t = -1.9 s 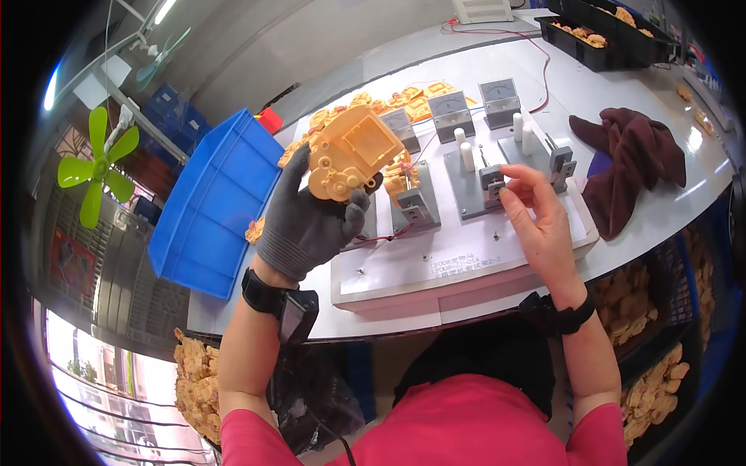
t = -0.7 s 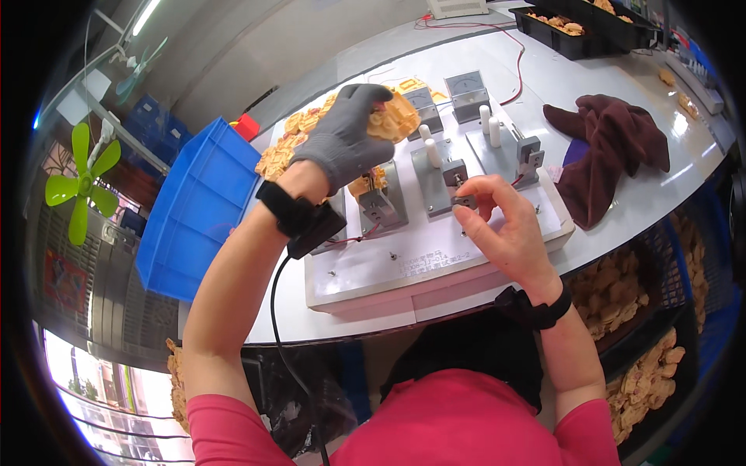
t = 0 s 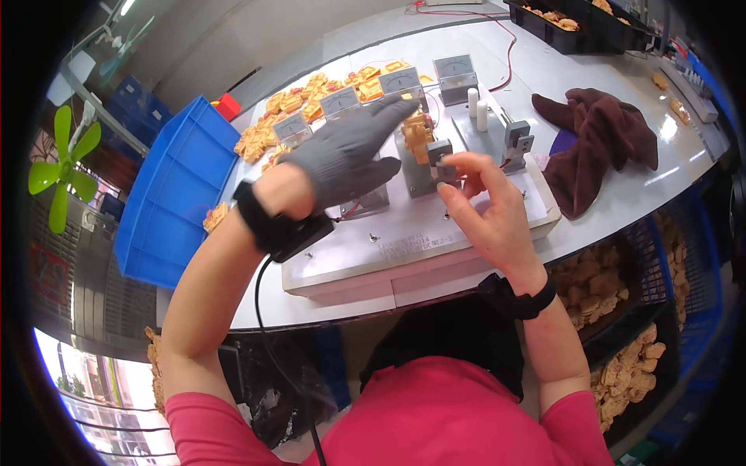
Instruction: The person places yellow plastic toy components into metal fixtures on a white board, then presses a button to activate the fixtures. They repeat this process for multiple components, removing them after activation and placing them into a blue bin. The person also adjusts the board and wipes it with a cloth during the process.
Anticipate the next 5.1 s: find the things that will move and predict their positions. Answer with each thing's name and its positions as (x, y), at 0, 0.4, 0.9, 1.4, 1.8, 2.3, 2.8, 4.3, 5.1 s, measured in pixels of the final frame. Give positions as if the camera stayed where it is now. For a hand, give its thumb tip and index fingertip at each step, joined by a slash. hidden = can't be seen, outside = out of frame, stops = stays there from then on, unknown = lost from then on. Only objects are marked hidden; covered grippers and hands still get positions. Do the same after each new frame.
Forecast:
left hand: (387, 161)/(410, 101) (263, 271)/(240, 239) (298, 277)/(290, 259) (298, 279)/(292, 261) (299, 283)/(292, 260) (299, 284)/(291, 260) (300, 283)/(292, 260) (299, 280)/(292, 260) (298, 276)/(292, 258)
right hand: (448, 191)/(453, 169) (460, 212)/(462, 204) (473, 215)/(472, 207) (475, 211)/(473, 204) (475, 208)/(467, 201) (474, 209)/(466, 202) (473, 210)/(466, 202) (473, 216)/(469, 205) (397, 237)/(393, 230)

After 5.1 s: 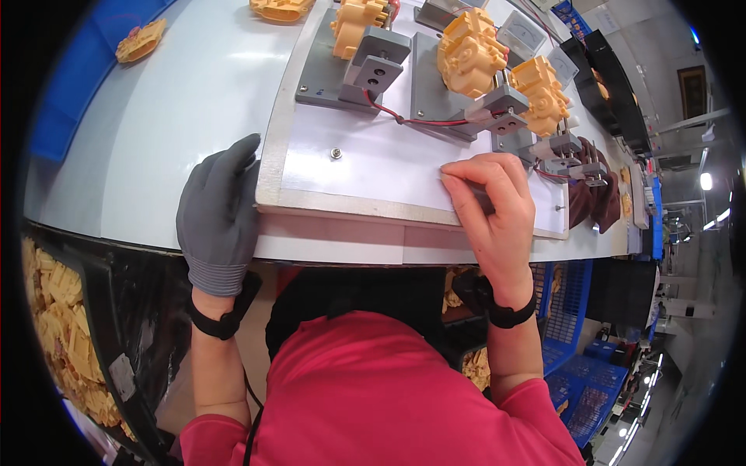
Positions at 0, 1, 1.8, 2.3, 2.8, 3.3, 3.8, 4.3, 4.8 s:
left hand: (249, 173)/(252, 139) (233, 178)/(249, 139) (325, 161)/(327, 143) (326, 155)/(325, 142) (322, 151)/(323, 139) (323, 153)/(322, 139) (299, 154)/(299, 136) (284, 126)/(279, 110) (278, 98)/(273, 87)
right hand: (447, 181)/(454, 172) (450, 181)/(455, 172) (448, 183)/(455, 174) (448, 182)/(456, 173) (450, 182)/(461, 168) (578, 199)/(572, 173) (528, 195)/(529, 184) (498, 184)/(505, 185) (491, 170)/(497, 170)

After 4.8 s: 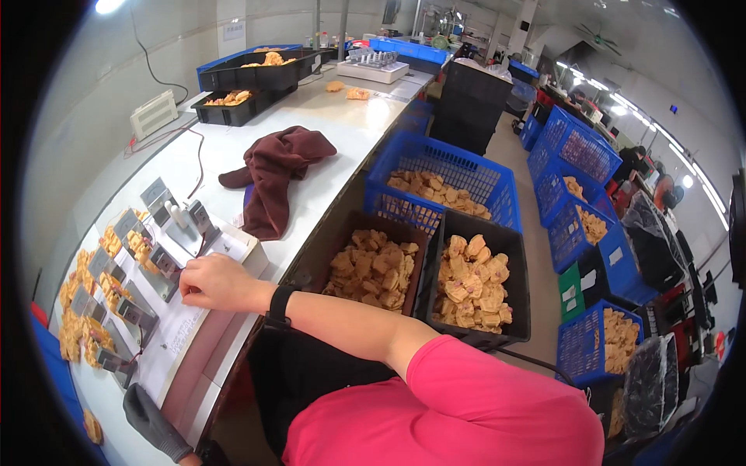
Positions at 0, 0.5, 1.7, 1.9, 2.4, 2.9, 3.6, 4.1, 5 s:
left hand: (136, 390)/(133, 388) (134, 388)/(133, 387) (151, 399)/(145, 396) (155, 401)/(149, 397) (158, 404)/(150, 400) (155, 399)/(147, 396) (155, 399)/(148, 396) (155, 400)/(147, 396) (160, 408)/(151, 401)
right hand: (188, 301)/(192, 294) (186, 299)/(189, 293) (195, 301)/(199, 296) (199, 300)/(201, 295) (200, 300)/(200, 296) (199, 296)/(199, 292) (199, 296)/(200, 291) (202, 295)/(200, 290) (213, 292)/(205, 288)

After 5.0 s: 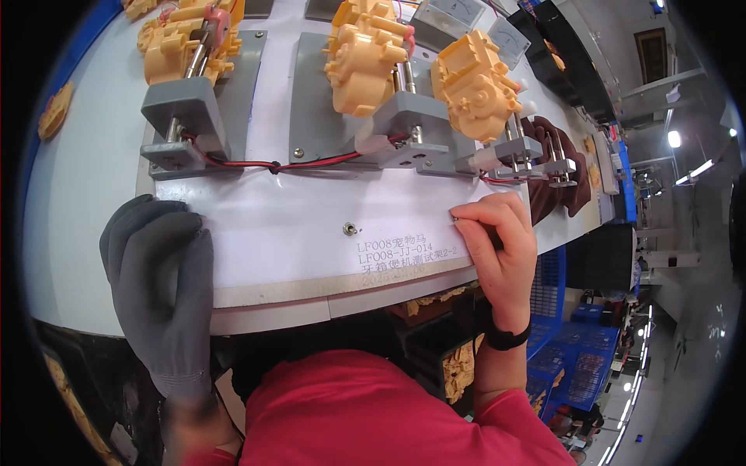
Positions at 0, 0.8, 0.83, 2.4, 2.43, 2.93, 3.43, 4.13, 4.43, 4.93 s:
left hand: (193, 248)/(185, 227) (211, 237)/(200, 223) (211, 236)/(200, 223) (246, 217)/(227, 216) (246, 216)/(227, 216) (247, 212)/(226, 212) (238, 225)/(220, 220) (224, 239)/(211, 226) stops
right hand: (457, 222)/(460, 210) (378, 233)/(376, 214) (380, 230)/(378, 215) (429, 186)/(432, 158) (429, 188)/(432, 159) (431, 188)/(430, 160) (427, 203)/(430, 177) (377, 226)/(390, 199) (379, 222)/(391, 197) (384, 217)/(392, 195)

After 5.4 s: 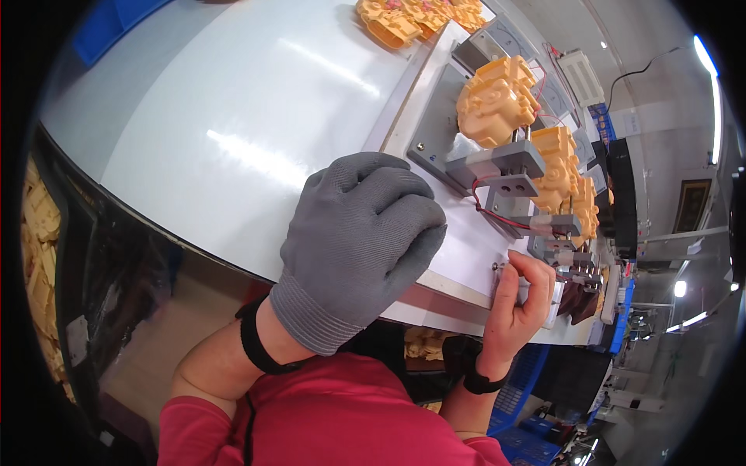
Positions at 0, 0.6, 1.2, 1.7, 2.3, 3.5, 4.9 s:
left hand: (421, 230)/(427, 218) (423, 231)/(428, 218) (426, 232)/(430, 219) (400, 221)/(410, 212) (362, 220)/(372, 204) (386, 189)/(369, 159) (389, 181)/(376, 155)

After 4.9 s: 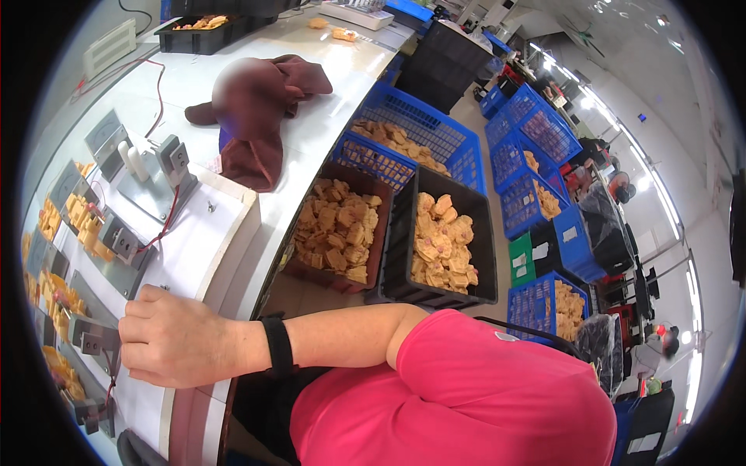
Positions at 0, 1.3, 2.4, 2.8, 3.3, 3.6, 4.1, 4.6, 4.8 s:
left hand: (133, 438)/(126, 433) (157, 435)/(144, 432) (156, 430)/(145, 431) (158, 434)/(145, 433) (158, 433)/(145, 435) (147, 416)/(138, 420) stops
right hand: (138, 364)/(149, 358) (166, 355)/(149, 355) (162, 350)/(146, 350) (161, 352)/(148, 352) (165, 341)/(151, 342) (171, 297)/(165, 298) (163, 311)/(157, 300) (157, 308)/(154, 299) (167, 294)/(161, 288)

